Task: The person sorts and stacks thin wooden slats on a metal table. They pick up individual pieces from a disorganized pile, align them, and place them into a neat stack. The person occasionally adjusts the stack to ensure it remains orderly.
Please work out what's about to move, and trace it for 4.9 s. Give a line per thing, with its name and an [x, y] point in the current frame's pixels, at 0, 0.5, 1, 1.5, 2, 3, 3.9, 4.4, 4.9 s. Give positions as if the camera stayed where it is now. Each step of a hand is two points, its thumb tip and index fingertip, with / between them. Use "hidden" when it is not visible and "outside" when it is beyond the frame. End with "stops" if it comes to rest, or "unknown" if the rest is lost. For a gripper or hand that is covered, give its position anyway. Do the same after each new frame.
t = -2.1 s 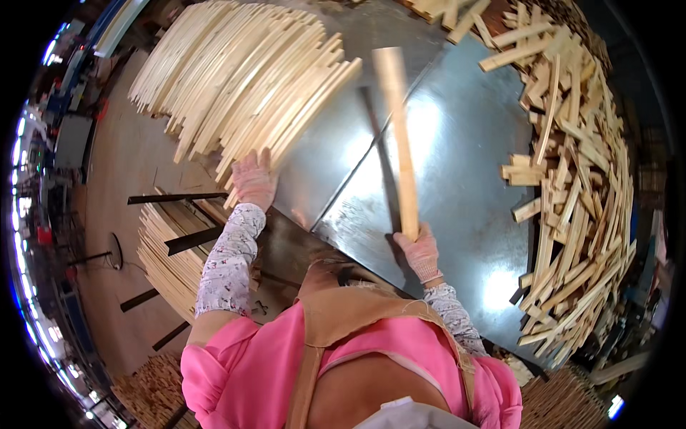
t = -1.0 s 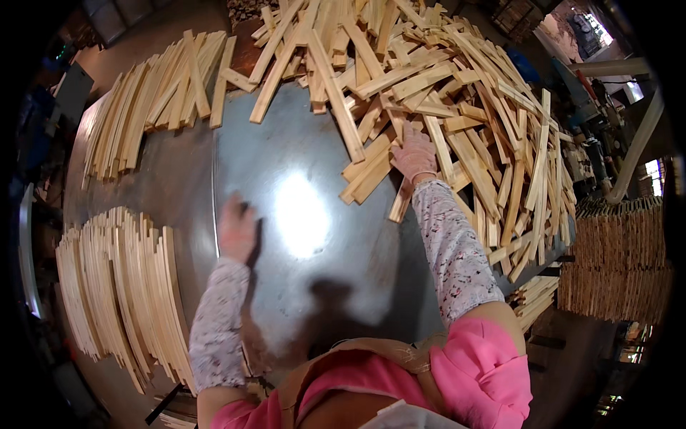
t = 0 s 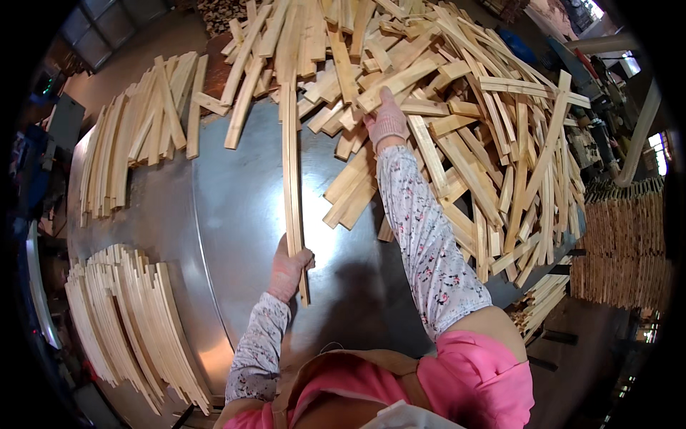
small bundle of pale slats: [292, 177] [305, 280] [230, 328] [186, 338] [197, 347] [197, 347] hidden hidden hidden
small bundle of pale slats: hidden hidden hidden hidden hidden [377, 200] [234, 312] [203, 344] [203, 344]
knotty wooden slat: hidden hidden hidden hidden hidden hidden hidden [190, 304] [183, 28]
left hand: [309, 253]/[303, 235] [329, 328]/[317, 307] [256, 357]/[249, 342] [225, 383]/[208, 373] [323, 293]/[309, 273] [398, 287]/[383, 266] [261, 371]/[266, 360] [236, 378]/[223, 372] [164, 87]/[167, 79]
right hand: [388, 87]/[378, 98] [329, 356]/[339, 330] [253, 345]/[266, 313] [228, 372]/[222, 353] [477, 191]/[485, 181] [387, 285]/[393, 255] [255, 357]/[250, 340] [230, 386]/[227, 378] [386, 315]/[390, 296]

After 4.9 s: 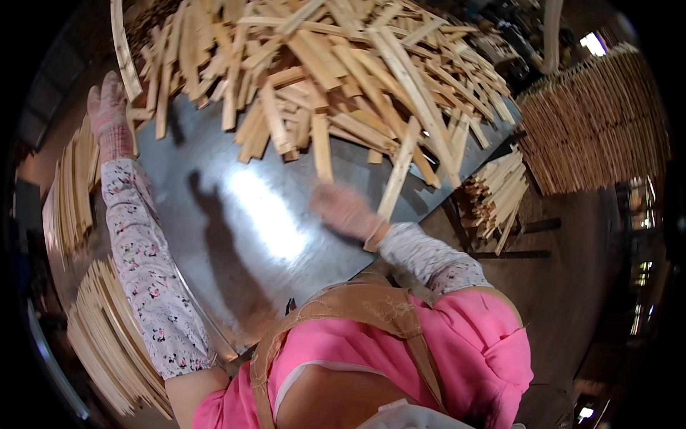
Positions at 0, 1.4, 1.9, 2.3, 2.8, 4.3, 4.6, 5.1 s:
pale wooden slat: hidden [221, 262] [195, 267] hidden hidden hidden hidden hidden
long wooden slat: hidden [242, 220] [204, 265] [195, 265] [193, 274] hidden hidden hidden
orange-tinted wooden slat: hidden [223, 234] [223, 234] [215, 246] [207, 260] outside [401, 428] hidden
wooden slat with one brown face: hidden hidden [210, 268] [210, 268] [227, 226] [205, 242] [211, 220] [212, 253]
left hand: [115, 78]/[115, 78] [259, 289]/[256, 281] [236, 313]/[222, 307] [246, 309]/[225, 302] [234, 307]/[219, 313] outside [387, 401]/[394, 402] [304, 384]/[299, 383]
right hand: [312, 213]/[313, 199] [255, 229]/[252, 213] [213, 288]/[221, 253] [216, 299]/[218, 283] [270, 249]/[266, 225] [213, 262]/[204, 236] [234, 239]/[228, 233] [227, 280]/[231, 271]

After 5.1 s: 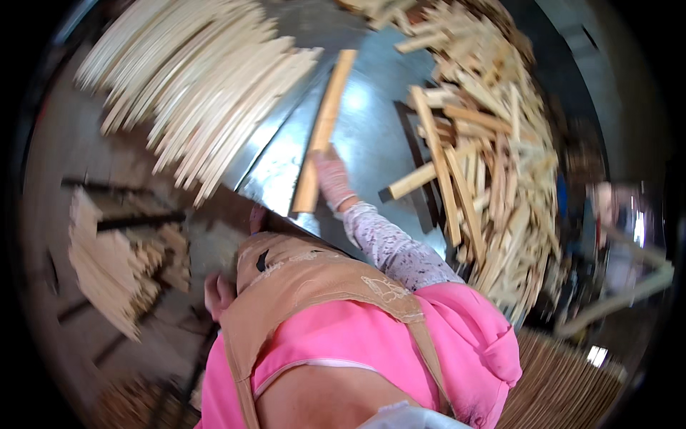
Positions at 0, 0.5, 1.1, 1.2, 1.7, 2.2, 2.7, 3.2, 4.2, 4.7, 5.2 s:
wooden slat with one brown face: [325, 127] [312, 117] [293, 114] stops
long golden wooden slat: [438, 161] [424, 142] [371, 85] [395, 116] [394, 147] [370, 138] [334, 120] hidden hidden hidden hidden
thick bundle of wooden slats: hidden hidden hidden hidden hidden [384, 144] [348, 124] [336, 129] [361, 122] [356, 114] [344, 137]
reddish wooden slat: hidden [476, 117] [476, 117] [476, 117] [476, 117] [476, 117] [462, 121] [350, 138] hidden hidden hidden
short wooden slat: hidden hidden hidden hidden hidden hidden hidden hidden hidden [477, 107] [582, 196]
left hand: [222, 281]/[217, 274] [292, 183]/[289, 163] [333, 145]/[331, 121] [364, 162]/[363, 136] [341, 185]/[339, 156] [353, 216]/[355, 200] [315, 163]/[320, 187] [314, 169]/[324, 186] [328, 143]/[357, 160] [324, 134]/[352, 158] [312, 162]/[334, 179]
right hand: [314, 151]/[316, 151] [433, 202]/[452, 192] [360, 184]/[368, 178] [438, 209]/[451, 202] [459, 225]/[471, 215] [381, 176]/[380, 170] [401, 121]/[394, 127] [429, 114]/[421, 120] [387, 112]/[389, 111] [458, 98]/[451, 99] [353, 200]/[351, 198]

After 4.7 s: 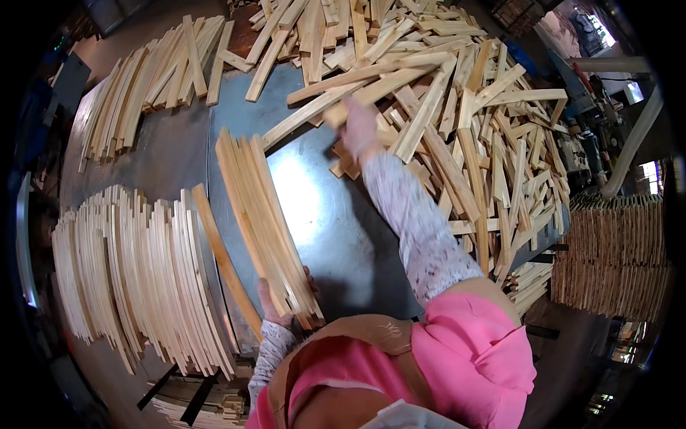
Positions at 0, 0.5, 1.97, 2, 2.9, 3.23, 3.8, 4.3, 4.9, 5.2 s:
thick bundle of wooden slats: [265, 225] [274, 259] [275, 289] [275, 287] [91, 197] [76, 172] [112, 120] [209, 79] [226, 93] [224, 90]
short wooden slat: [375, 91] [567, 112] hidden hidden hidden hidden hidden hidden hidden hidden
left hand: [253, 278]/[296, 264] [265, 308]/[298, 290] [268, 335]/[286, 312] [269, 334]/[287, 311] [128, 250]/[117, 232] [99, 210]/[90, 204] [125, 162]/[125, 147] [213, 149]/[202, 126] [125, 138]/[121, 127] [117, 139]/[113, 130]
right hand: [346, 103]/[342, 107] [325, 299]/[323, 293] [300, 282]/[300, 277] [298, 281]/[299, 276] [267, 231]/[273, 200] [254, 192]/[264, 162] [167, 150]/[182, 134] [219, 117]/[221, 123] [240, 120]/[241, 125] [237, 121]/[238, 127]

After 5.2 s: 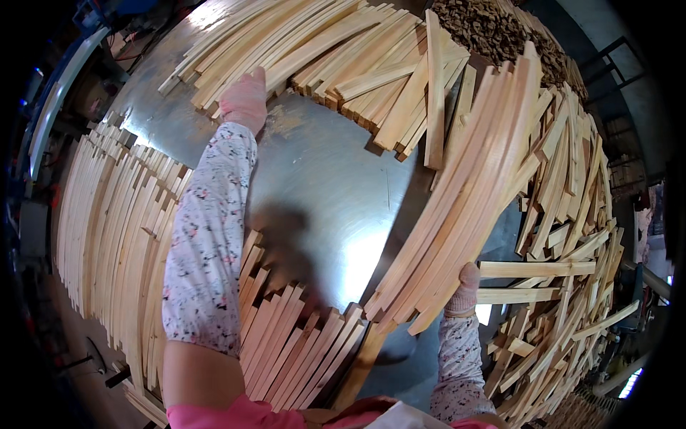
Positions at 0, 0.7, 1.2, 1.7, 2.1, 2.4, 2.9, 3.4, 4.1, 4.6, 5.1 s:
wooden slat with one brown face: [362, 363] [362, 363] [362, 363] [362, 363] [362, 363] [362, 363] [317, 363] [338, 413] hidden hidden hidden
thick bundle of wooden slats: [472, 198] [305, 81] [287, 72] [294, 53] [294, 53] [294, 53] [294, 53] [294, 53] hidden hidden hidden
few wooden slats: hidden hidden hidden hidden hidden hidden hidden [403, 386] [431, 399] [444, 403] [432, 400]
pinkish wooden slat: hidden hidden hidden hidden hidden hidden hidden hidden outside [522, 415] [537, 399]
left hand: [256, 98]/[257, 77] [285, 107]/[276, 90] [248, 96]/[259, 100] [251, 91]/[234, 87] [304, 248]/[313, 222] [329, 416]/[337, 398] [283, 405]/[278, 387] [406, 411]/[392, 401] [440, 412]/[436, 405] [444, 420]/[445, 409] [432, 423]/[432, 411]
right hand: [467, 261]/[447, 246] [324, 107]/[320, 108] [303, 126]/[300, 117] [386, 102]/[409, 101] [386, 251]/[397, 222] [373, 411]/[387, 395] [405, 420]/[416, 402] [472, 424]/[485, 414] outside [499, 424]/[504, 422] [519, 413]/[527, 407]

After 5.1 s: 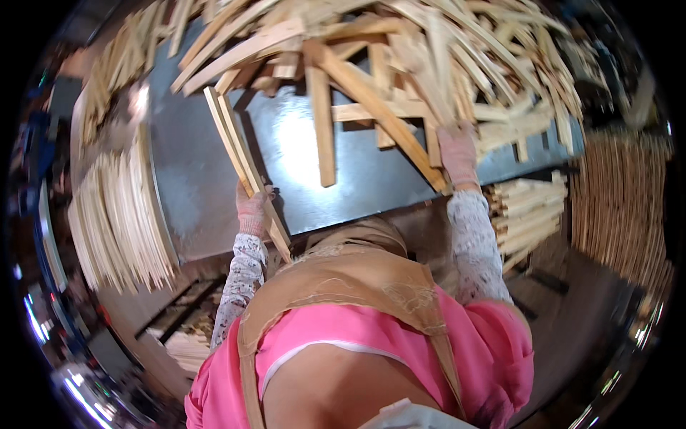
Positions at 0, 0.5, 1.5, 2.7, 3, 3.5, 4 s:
few wooden slats: [241, 161] [156, 182] [169, 199] [169, 199] hidden hidden hidden
pinkish wooden slat: [427, 86] [359, 60] hidden hidden hidden hidden hidden
long pale wooden slat: hidden [238, 56] [239, 69] [210, 156] [170, 196] [167, 198] hidden
long pale wooden slat: hidden hidden hidden [287, 79] [266, 129] [194, 185] [164, 206]
golden wooden slat: [381, 113] [381, 113] [381, 113] [381, 113] [381, 113] [358, 92] [300, 135]
long pale wooden slat: hidden hidden hidden hidden hidden [274, 62] [236, 100]
left hand: [265, 187]/[253, 173] [171, 213]/[153, 203] [203, 153]/[206, 147] [228, 209]/[225, 201] [190, 218]/[169, 206] [204, 240]/[182, 231] [235, 138]/[217, 121]
right hand: [444, 130]/[460, 120] [367, 132]/[386, 115] [280, 97]/[286, 82] [225, 168]/[231, 166] [272, 121]/[288, 118] [363, 123]/[377, 98] [332, 179]/[338, 148]

